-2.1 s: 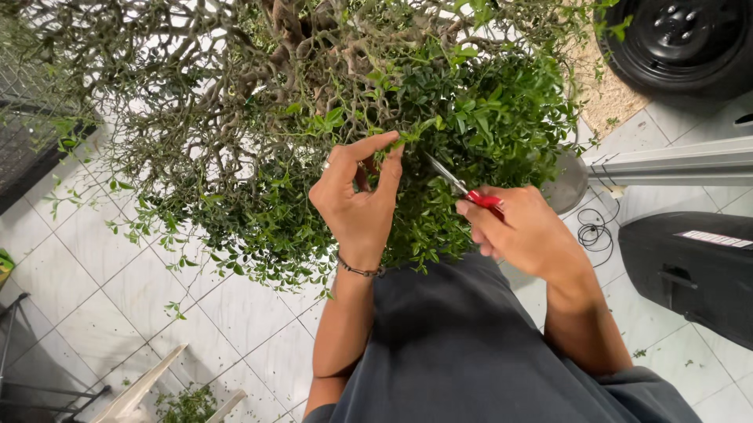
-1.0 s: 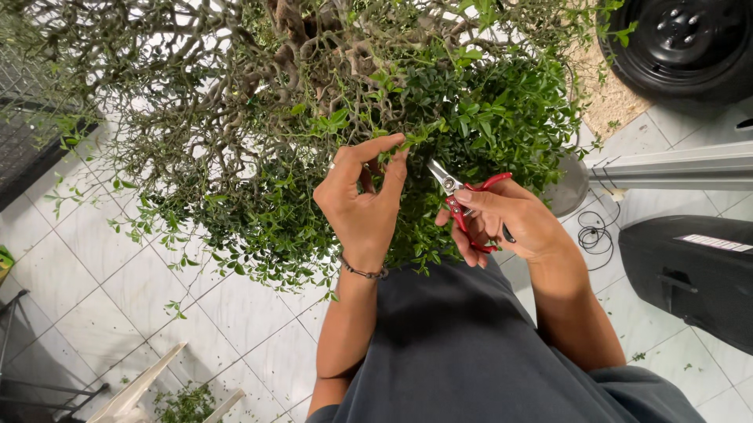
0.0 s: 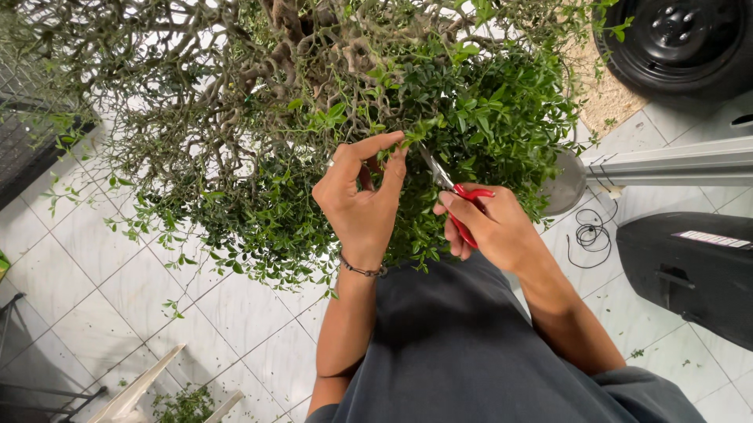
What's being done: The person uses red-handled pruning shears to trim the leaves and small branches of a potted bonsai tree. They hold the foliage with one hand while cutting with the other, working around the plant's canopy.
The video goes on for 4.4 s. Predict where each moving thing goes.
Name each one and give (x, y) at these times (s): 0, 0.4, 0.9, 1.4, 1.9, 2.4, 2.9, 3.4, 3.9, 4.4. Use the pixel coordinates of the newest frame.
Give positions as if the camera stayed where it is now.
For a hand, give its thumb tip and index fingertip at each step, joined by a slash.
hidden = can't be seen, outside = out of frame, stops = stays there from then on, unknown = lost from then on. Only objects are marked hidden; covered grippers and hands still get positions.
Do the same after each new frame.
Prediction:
red-handled pruning shears: (453, 189) (458, 193) (490, 198) (491, 180) (489, 179) (484, 180) (486, 179) (506, 164) (488, 176) (494, 169)
left hand: (396, 145)/(396, 134) (395, 145)/(396, 135) (389, 153)/(387, 146) (381, 151)/(377, 142) stops
right hand: (441, 198)/(438, 218) (443, 201)/(452, 237) (493, 219)/(500, 190) (504, 205)/(504, 165) (511, 203)/(500, 168) (514, 191)/(497, 159) (518, 189)/(498, 165) (517, 168)/(509, 146) (500, 193)/(496, 162) (507, 188)/(504, 163)

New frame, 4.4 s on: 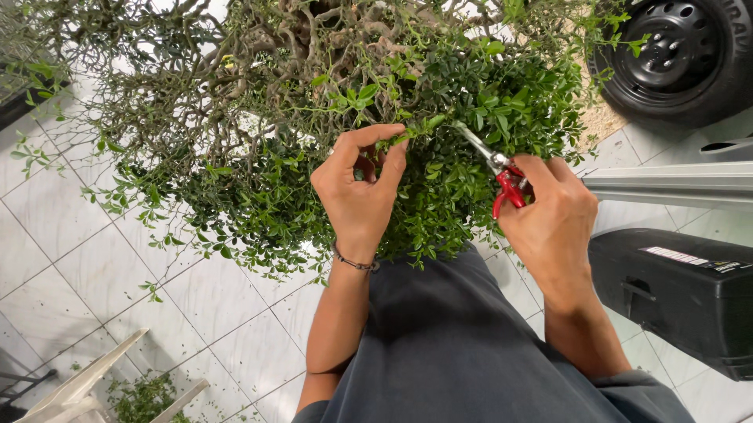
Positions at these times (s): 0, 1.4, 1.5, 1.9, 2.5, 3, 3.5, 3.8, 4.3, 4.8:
red-handled pruning shears: (504, 170) (494, 179) (498, 178) (487, 173) (484, 173) (487, 178) (488, 157) (496, 138) (484, 118) (480, 115)
right hand: (514, 190)/(515, 165) (502, 195)/(497, 177) (501, 196)/(497, 181) (489, 185)/(488, 179) (490, 191)/(483, 175) (495, 194)/(489, 181) (500, 168)/(518, 183) (503, 151)/(534, 157) (506, 117)/(565, 128) (538, 108)/(570, 120)

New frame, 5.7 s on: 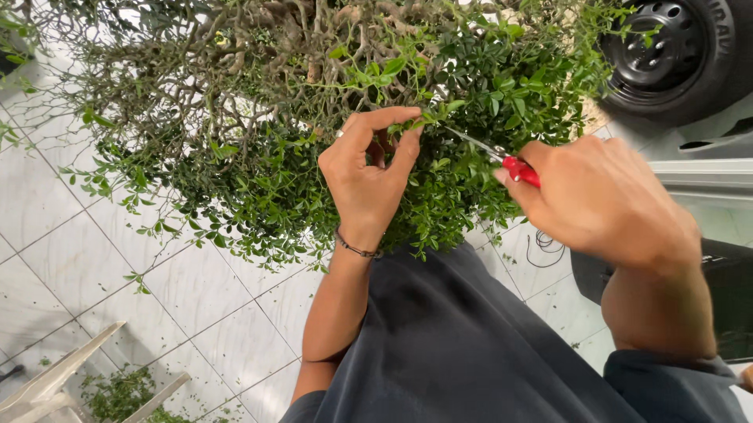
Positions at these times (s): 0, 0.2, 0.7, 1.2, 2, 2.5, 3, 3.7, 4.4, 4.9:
red-handled pruning shears: (507, 162) (511, 157) (501, 151) (543, 148) (519, 193) (543, 194) (514, 181) (503, 199) (494, 178) (487, 167)
left hand: (412, 124)/(414, 118) (410, 125)/(410, 116) (411, 122)/(410, 116) (410, 124)/(412, 118) (485, 159)/(496, 154) (483, 169)/(471, 158) (485, 157)/(499, 148) (473, 141)/(482, 134) (461, 149)/(472, 138) (455, 153)/(465, 141)
right hand: (503, 174)/(549, 190) (510, 174)/(552, 186) (503, 162)/(542, 171) (549, 173)/(581, 168) (524, 210)/(531, 180) (534, 207)/(529, 191) (515, 187)/(511, 170) (496, 205)/(493, 188) (498, 187)/(499, 166) (492, 184)/(495, 150)

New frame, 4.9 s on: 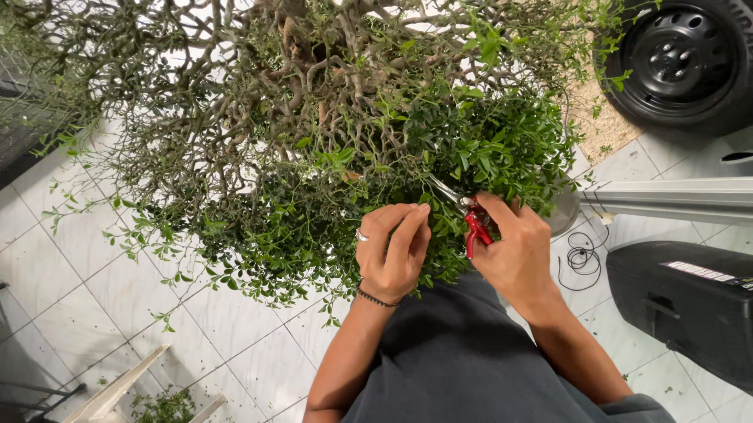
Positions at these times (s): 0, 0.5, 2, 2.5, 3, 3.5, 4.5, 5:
red-handled pruning shears: (469, 213) (484, 233) (501, 258) (494, 249) (546, 249) (500, 243) (518, 247) (485, 237)
left hand: (421, 213)/(427, 204) (422, 208)/(425, 201) (427, 263)/(425, 251) (442, 256)/(473, 226) (428, 240)/(427, 229) (444, 234)/(445, 223) (421, 233)/(427, 217) (428, 234)/(435, 221)
right hand: (477, 228)/(474, 197) (481, 251)/(475, 237) (486, 267)/(488, 289) (475, 256)/(483, 277) (532, 259)/(525, 254) (502, 254)/(508, 231) (521, 252)/(526, 232) (489, 237)/(495, 222)

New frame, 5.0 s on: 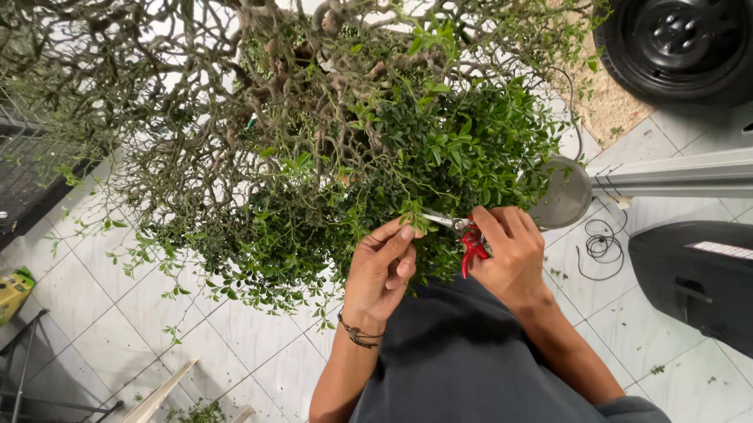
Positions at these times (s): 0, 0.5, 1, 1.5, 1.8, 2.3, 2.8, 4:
red-handled pruning shears: (466, 229) (486, 222) (476, 218) (478, 222) (465, 221) (481, 212) (479, 206) (466, 214)
left hand: (407, 230)/(414, 217) (415, 228)/(417, 214) (415, 230)/(418, 216) (415, 229)/(416, 210) (418, 228)/(419, 209) (422, 229)/(421, 214) (423, 231)/(420, 217) (428, 233)/(421, 202)
right hand: (471, 229)/(474, 213) (510, 234)/(496, 203) (513, 219)/(498, 204) (491, 235)/(487, 207) (475, 234)/(471, 208) (510, 222)/(501, 199) (520, 211)/(500, 195) (475, 227)/(473, 202)

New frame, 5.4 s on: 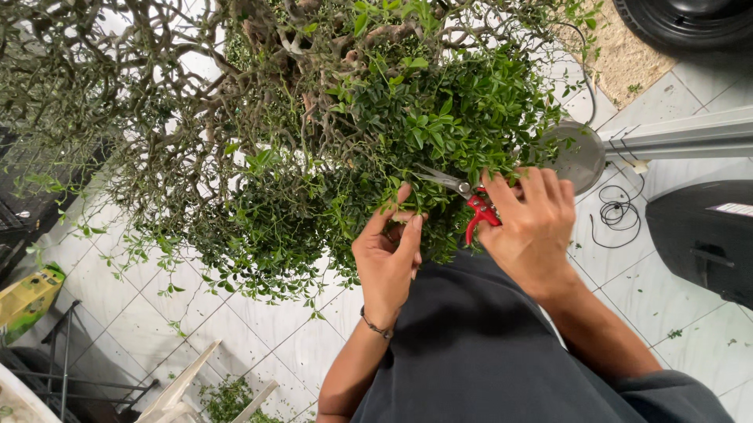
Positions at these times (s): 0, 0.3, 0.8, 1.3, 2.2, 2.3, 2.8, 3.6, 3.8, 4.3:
red-handled pruning shears: (472, 195) (466, 189) (459, 186) (471, 190) (455, 191) (464, 189) (509, 202) (434, 162) (427, 158) (435, 159)
left hand: (416, 221)/(407, 191) (417, 219)/(411, 200) (421, 220)/(422, 221) (417, 220)/(419, 222) (418, 221)/(419, 217) (414, 221)/(417, 210) (388, 202)/(384, 180) (372, 201)/(385, 159) stops
right hand: (493, 208)/(488, 178) (507, 191)/(488, 169) (504, 163)/(490, 168) (534, 173)/(499, 168) (493, 162)/(494, 177) (524, 169)/(502, 176) (498, 216)/(499, 198) (456, 192)/(447, 147) (447, 188)/(439, 146) (456, 190)/(447, 147)

